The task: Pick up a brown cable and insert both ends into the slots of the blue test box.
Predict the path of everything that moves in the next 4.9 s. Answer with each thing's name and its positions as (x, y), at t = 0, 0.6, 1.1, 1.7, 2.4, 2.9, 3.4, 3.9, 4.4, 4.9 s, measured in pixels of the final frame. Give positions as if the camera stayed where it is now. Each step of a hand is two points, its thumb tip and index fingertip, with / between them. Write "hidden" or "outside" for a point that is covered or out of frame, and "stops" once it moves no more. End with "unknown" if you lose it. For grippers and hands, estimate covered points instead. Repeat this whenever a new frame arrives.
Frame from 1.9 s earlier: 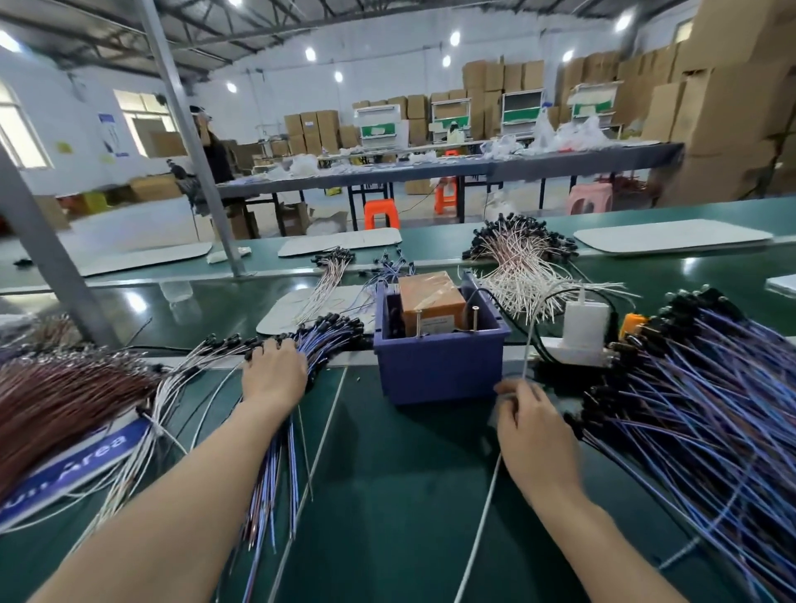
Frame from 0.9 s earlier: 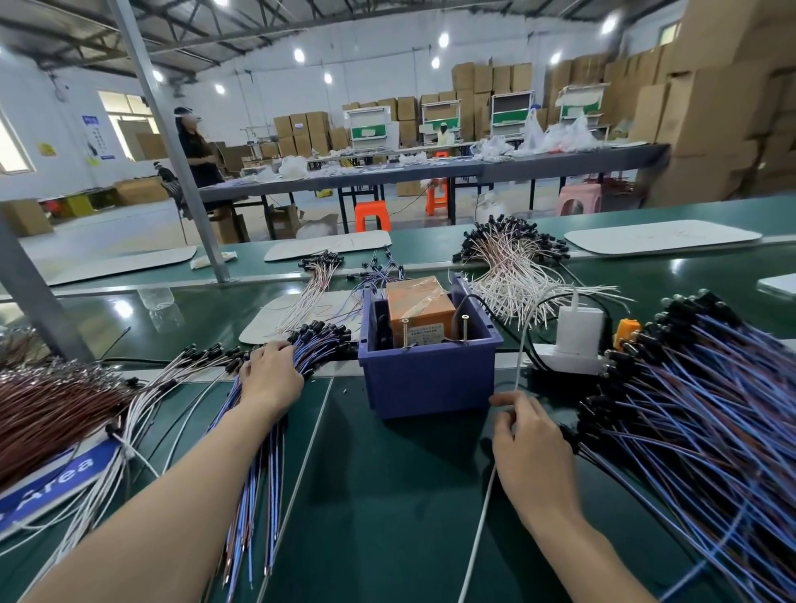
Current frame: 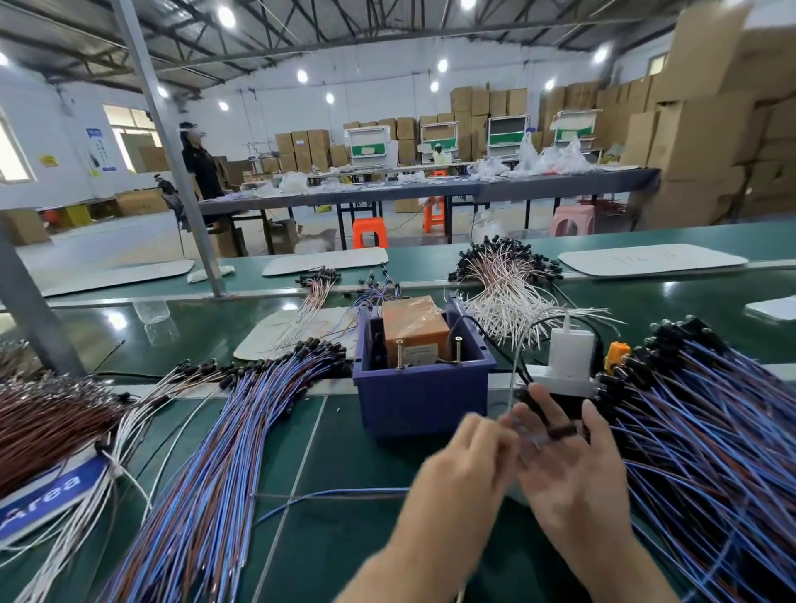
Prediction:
blue and brown cable with black indicator lamp: (396, 491) (452, 452) (505, 584) (482, 558) (470, 535) (452, 521) (449, 530) (445, 533) stops
left hand: (513, 443)/(507, 439) (376, 397)/(378, 377) (511, 488)/(526, 477) (489, 473)/(493, 457) (402, 429)/(409, 424) (330, 411)/(342, 386) (374, 408)/(376, 408) (376, 404)/(380, 405) (381, 405)/(384, 407) (384, 405)/(387, 406)
right hand: (574, 396)/(525, 392) (524, 417)/(501, 406) (506, 407)/(467, 415) (488, 425)/(472, 437) (499, 425)/(483, 409) (516, 422)/(500, 392) (496, 430)/(485, 389) stops

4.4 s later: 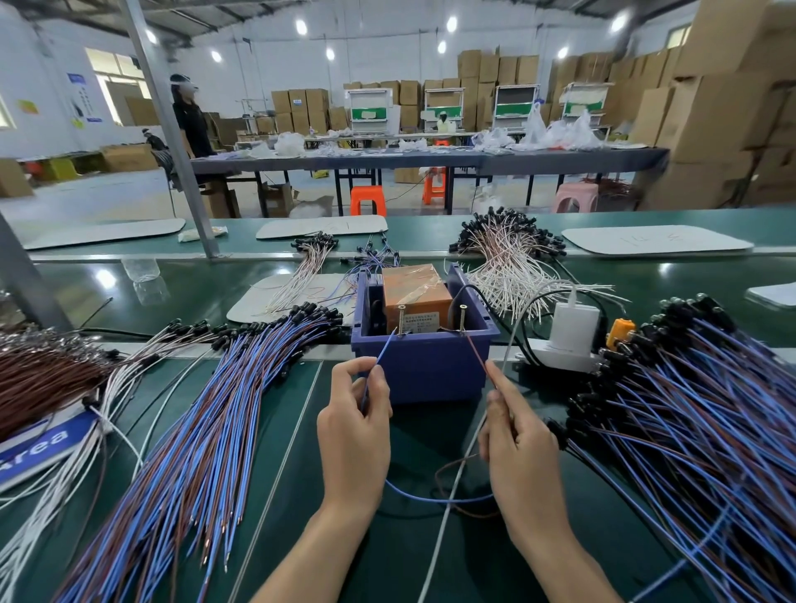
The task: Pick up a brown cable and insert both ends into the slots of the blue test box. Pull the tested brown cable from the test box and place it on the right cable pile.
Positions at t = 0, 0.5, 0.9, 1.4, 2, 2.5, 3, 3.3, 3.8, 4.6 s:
blue and brown cable with black indicator lamp: (438, 501) (438, 501) (438, 501) (439, 501) (384, 493) (394, 485) (451, 389) (435, 327) (549, 312) (748, 409)
left hand: (380, 371)/(383, 373) (382, 371)/(386, 372) (374, 370)/(379, 370) (367, 371)/(370, 368) (499, 472)/(506, 462) (526, 495)/(511, 490) (456, 398)/(456, 392) (405, 286)/(405, 304) (441, 240)/(446, 264) (677, 363)/(650, 385)
right hand: (493, 397)/(489, 361) (493, 399)/(486, 365) (497, 395)/(487, 362) (498, 394)/(493, 364) (519, 391)/(503, 359) (575, 377)/(535, 367) (480, 385)/(427, 377) (450, 341)/(421, 340) (613, 343)/(577, 343) outside

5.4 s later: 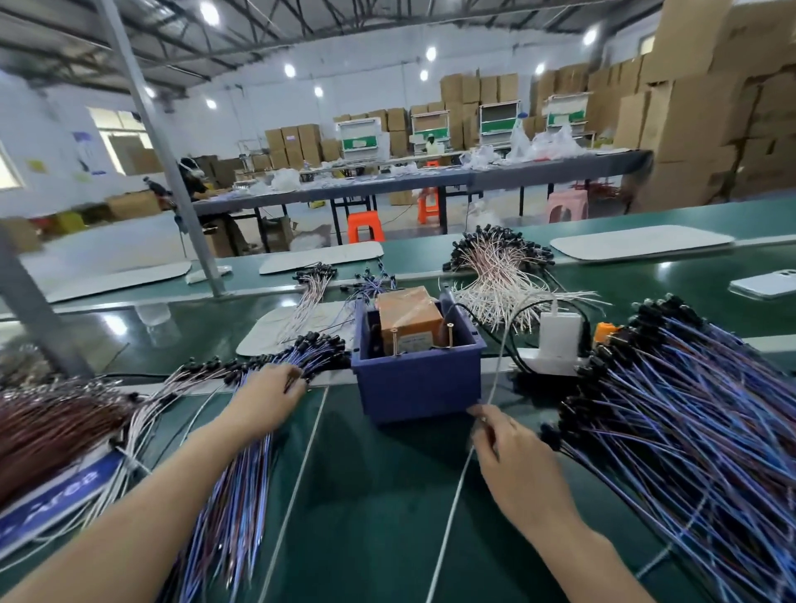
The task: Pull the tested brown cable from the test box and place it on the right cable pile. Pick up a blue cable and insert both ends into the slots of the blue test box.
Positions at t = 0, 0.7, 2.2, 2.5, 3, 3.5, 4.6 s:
blue and brown cable with black indicator lamp: hidden hidden (414, 380) (504, 459) (449, 468) (471, 503) (445, 504)
left hand: (300, 379)/(295, 374) (287, 364)/(281, 367) (444, 336)/(445, 341) (488, 470)/(486, 474) (369, 421)/(401, 394) (443, 414)/(484, 467) (373, 414)/(382, 403)
right hand: (479, 421)/(467, 406) (510, 409)/(491, 399) (571, 364)/(521, 356) (588, 366)/(576, 381) (507, 399)/(483, 416) (490, 420)/(468, 432) (493, 388)/(471, 371)

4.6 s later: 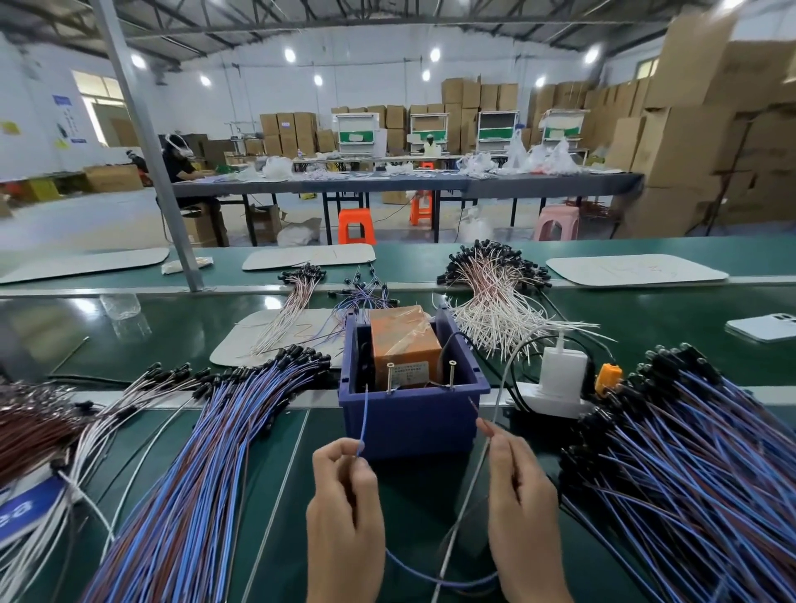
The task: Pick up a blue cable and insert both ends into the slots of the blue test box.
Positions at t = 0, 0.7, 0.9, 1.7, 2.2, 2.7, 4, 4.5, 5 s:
blue and brown cable with black indicator lamp: (438, 581) (434, 555) (436, 556) (433, 561) (433, 563) (432, 563) (479, 595) (795, 435) outside
left hand: (360, 463)/(371, 453) (370, 440)/(381, 414) (370, 441)/(383, 418) (371, 441)/(382, 422) (371, 443)/(381, 421) (372, 443)/(383, 421) (465, 509)/(468, 497) (768, 290)/(795, 301) (766, 271)/(776, 297)
right hand: (497, 442)/(471, 417) (483, 424)/(476, 419) (483, 424)/(475, 418) (476, 425)/(468, 423) (475, 425)/(468, 423) (478, 424)/(469, 419) (530, 425)/(495, 441) outside/(759, 212) outside

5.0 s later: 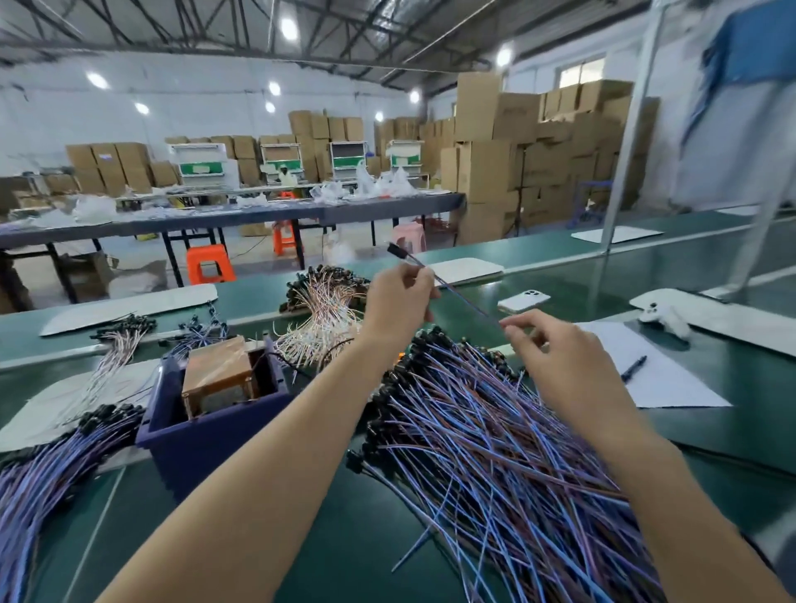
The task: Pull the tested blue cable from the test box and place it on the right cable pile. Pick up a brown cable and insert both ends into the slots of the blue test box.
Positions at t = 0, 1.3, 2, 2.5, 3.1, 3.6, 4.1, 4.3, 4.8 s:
blue and brown cable with black indicator lamp: hidden hidden hidden outside (142, 435) (266, 481) (246, 485) (258, 473) outside
left hand: (427, 269)/(434, 284) (14, 474)/(23, 485) outside outside (177, 409)/(177, 394) (256, 480)/(256, 474) (213, 487)/(222, 480) (123, 467)/(141, 451) (244, 500)/(263, 487)
right hand: (509, 325)/(498, 329) (212, 494)/(199, 492) (226, 493)/(209, 497) (228, 495)/(211, 499) (316, 352)/(274, 349) (383, 386)/(359, 390) (398, 389)/(385, 412) (379, 392)/(365, 411) (245, 445)/(224, 462)

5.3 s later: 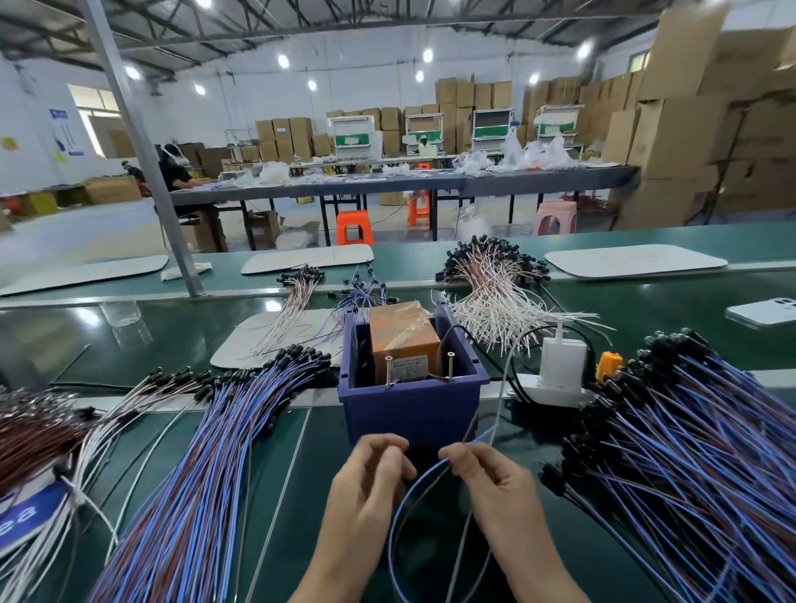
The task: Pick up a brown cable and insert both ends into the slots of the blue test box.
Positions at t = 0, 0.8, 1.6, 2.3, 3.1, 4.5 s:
blue and brown cable with black indicator lamp: (396, 559) (420, 535) (422, 546) (421, 548) (422, 547) outside
left hand: (401, 448)/(415, 451) (337, 433)/(347, 424) (353, 433)/(359, 423) (358, 436)/(362, 425) (357, 433)/(362, 426) (765, 279)/(782, 296)
right hand: (451, 445)/(437, 448) (491, 426)/(479, 407) (478, 419)/(472, 417) (479, 418)/(471, 416) (478, 419)/(472, 413) outside/(773, 155)

